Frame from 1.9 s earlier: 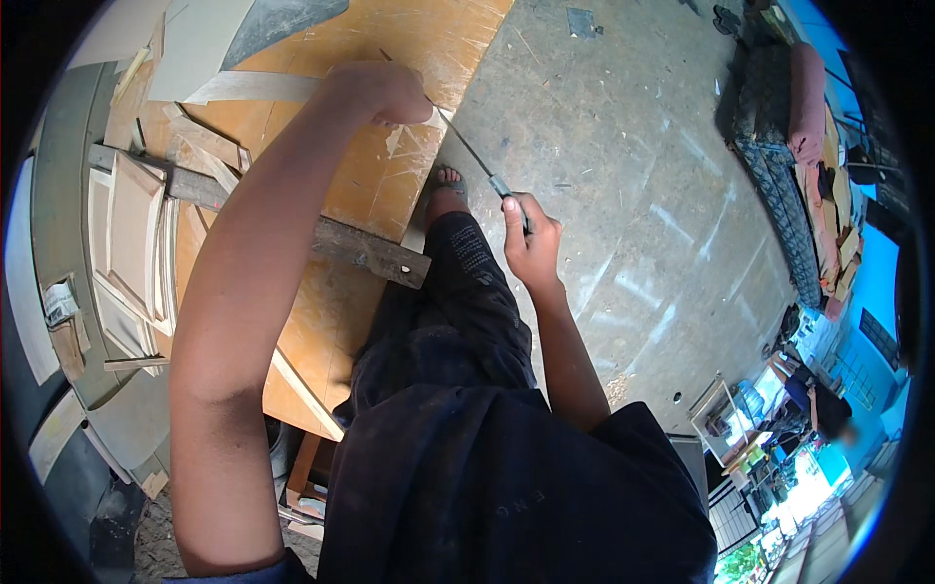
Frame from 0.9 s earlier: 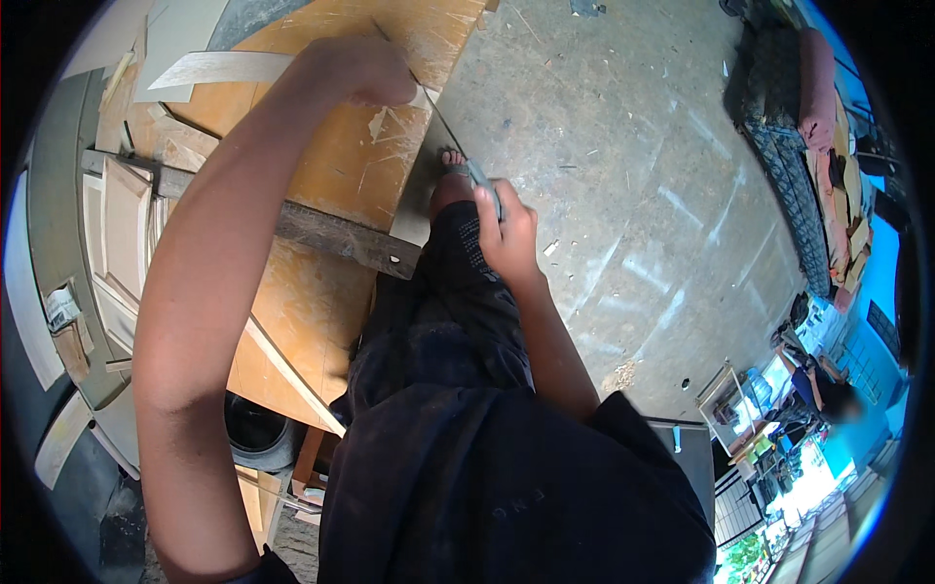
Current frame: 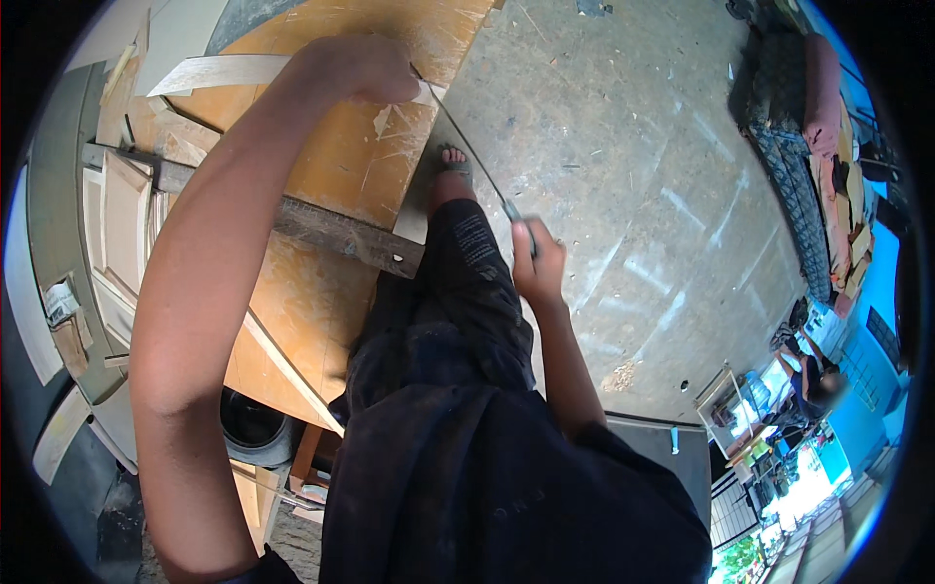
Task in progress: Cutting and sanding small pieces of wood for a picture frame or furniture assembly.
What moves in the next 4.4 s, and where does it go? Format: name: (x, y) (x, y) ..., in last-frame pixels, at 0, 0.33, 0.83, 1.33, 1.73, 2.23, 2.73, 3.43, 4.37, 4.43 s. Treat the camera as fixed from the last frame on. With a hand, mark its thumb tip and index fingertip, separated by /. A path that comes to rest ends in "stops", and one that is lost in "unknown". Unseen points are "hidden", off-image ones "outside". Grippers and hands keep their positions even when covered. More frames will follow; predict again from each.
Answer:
pale wooden strip with mitered ends: (272, 69) (273, 65) (271, 61) (262, 71) (262, 69) (271, 67) (273, 70) (252, 87) (264, 96) (267, 112)
narrow hand saw with gray handle: (486, 175) (459, 135) (496, 182) (485, 165) (484, 170) (462, 131) (448, 104) (473, 161) (466, 97) (486, 79)
left hand: (407, 93)/(378, 85) (408, 89)/(383, 72) (394, 83)/(377, 82) (390, 86)/(373, 91) (406, 83)/(365, 94) (404, 80)/(376, 86) (410, 82)/(368, 92) (400, 97)/(358, 105) (401, 92)/(363, 102) (398, 100)/(373, 97)
right hand: (510, 218)/(510, 222) (492, 185)/(492, 191) (506, 211)/(505, 219) (503, 204)/(503, 215) (503, 201)/(501, 212) (489, 171)/(490, 179) (473, 150)/(469, 164) (492, 184)/(490, 193) (498, 156)/(495, 172) (518, 145)/(515, 166)

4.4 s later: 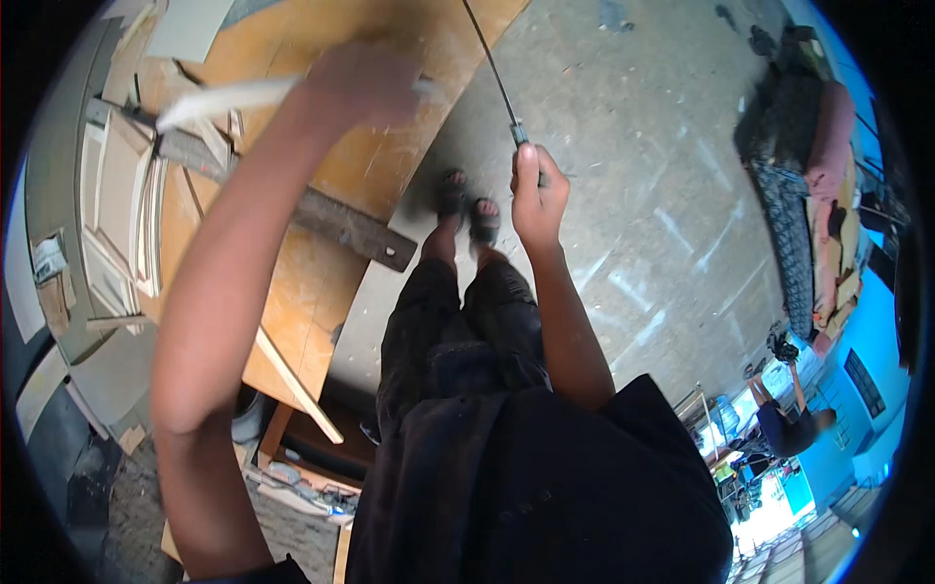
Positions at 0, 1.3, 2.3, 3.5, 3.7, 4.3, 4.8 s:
pale wooden strip with mitered ends: (278, 92) outside hidden hidden hidden outside outside
narrow hand saw with gray handle: (503, 91) outside stops
left hand: (410, 96)/(385, 90) outside unknown
right hand: (520, 155)/(513, 174) outside outside unknown

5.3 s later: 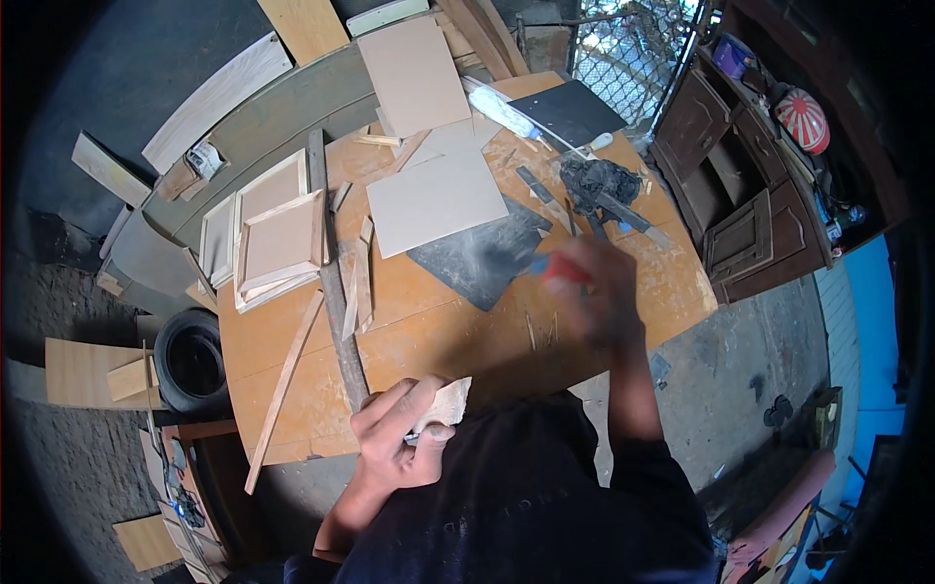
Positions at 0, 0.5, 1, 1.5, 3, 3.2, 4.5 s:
pale wooden strip with mitered ends: (430, 418) (404, 370) (467, 331) (594, 330) (548, 396) (520, 346) (532, 361)
red-handled utility knife: (552, 266) (654, 283) stops
dark gray sandpaper sheet: (479, 250) (479, 250) (479, 250) (478, 261) (475, 306) (478, 306) (464, 297)
left hand: (449, 410)/(435, 371) (358, 330)/(406, 338) (381, 265)/(405, 279) (484, 312)/(470, 280) (486, 344)/(476, 306) (489, 341)/(478, 304) (482, 327)/(469, 293)
right hand: (547, 286)/(559, 265) (646, 289)/(663, 282) (479, 373)/(480, 307) (576, 317)/(575, 313) (514, 346)/(506, 325) (499, 315)/(489, 293) (507, 328)/(497, 307)

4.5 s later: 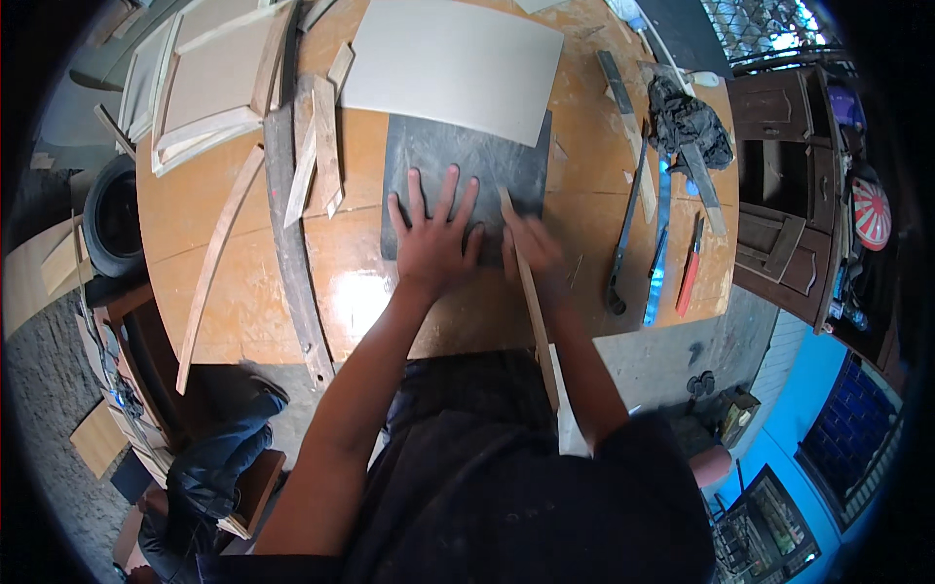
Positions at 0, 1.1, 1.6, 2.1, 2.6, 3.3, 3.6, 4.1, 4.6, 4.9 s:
pale wooden strip with mitered ends: (532, 299) (532, 340) (531, 334) (519, 305) (605, 325) (606, 328) (632, 339) (608, 331) (531, 330) (531, 346)
dark gray sandpaper sheet: (465, 185) (463, 186) (465, 189) (471, 185) (476, 231) (484, 258) (472, 231) (455, 270) stops
left hand: (476, 228)/(472, 180) (473, 229)/(472, 181) (476, 226)/(476, 181) (478, 223)/(479, 176) (491, 275)/(491, 231) (497, 244)/(500, 208) (460, 272)/(460, 222) (421, 309)/(438, 260) (495, 263)/(493, 220) (495, 269)/(494, 225)
right hand: (511, 243)/(508, 216) (507, 273)/(504, 248) (509, 264)/(509, 241) (501, 242)/(501, 219) (594, 293)/(567, 266) (590, 296)/(565, 273) (609, 295)/(596, 278) (564, 286)/(558, 272) (516, 270)/(521, 246) (519, 283)/(523, 259)

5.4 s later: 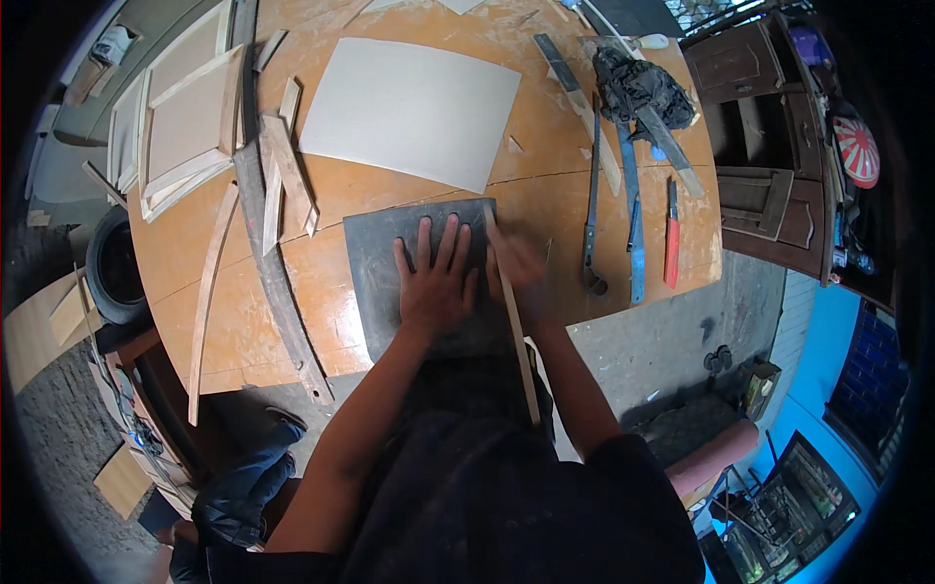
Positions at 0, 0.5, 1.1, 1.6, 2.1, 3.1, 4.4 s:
pale wooden strip with mitered ends: (513, 314) (508, 323) (509, 309) (506, 342) (514, 332) (573, 302) (530, 284)
left hand: (471, 272)/(463, 228) (470, 272)/(460, 227) (474, 269)/(462, 224) (471, 270)/(459, 226) (475, 269)/(462, 224) (471, 261)/(455, 220) (453, 257)/(441, 221)
right hand: (491, 257)/(491, 228) (488, 269)/(487, 245) (480, 256)/(480, 227) (485, 286)/(483, 258) (489, 267)/(486, 240) (523, 254)/(513, 233) (514, 294)/(522, 249)

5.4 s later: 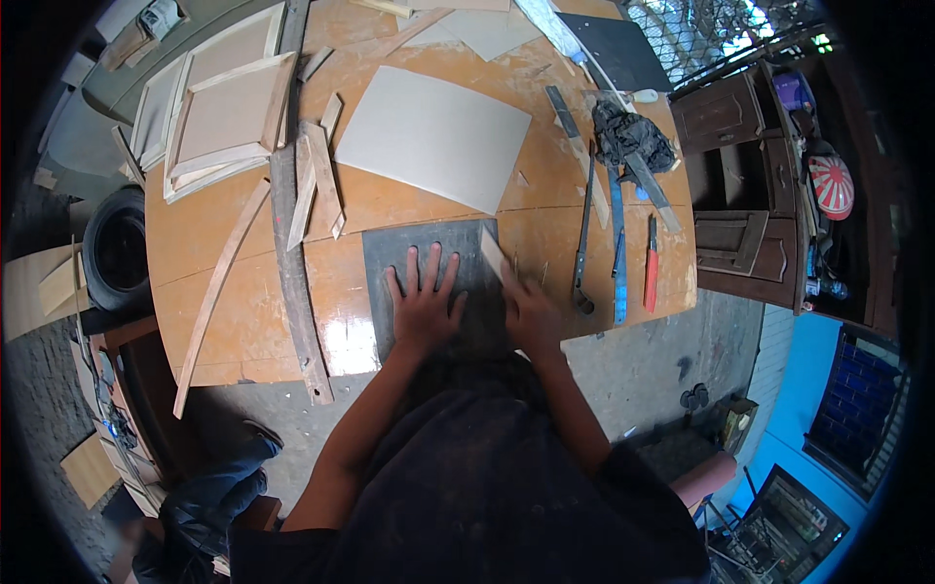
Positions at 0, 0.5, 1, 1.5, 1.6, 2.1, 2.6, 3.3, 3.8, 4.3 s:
pale wooden strip with mitered ends: (514, 292) (517, 306) (507, 323) (506, 304) (504, 301) (510, 313) (505, 290) (529, 339) (512, 353) (522, 290)
dark gray sandpaper sheet: (434, 291) (432, 292) (433, 290) (434, 290) (430, 290) hidden hidden (427, 320) (427, 320) (437, 283)
right hand: (508, 297)/(505, 269) (506, 304)/(503, 277) (512, 299)/(501, 280) (497, 305)/(498, 277) (495, 302)/(495, 273) (501, 315)/(497, 285) (496, 300)/(495, 270) (552, 330)/(509, 309) (534, 342)/(483, 333) (499, 312)/(509, 301)

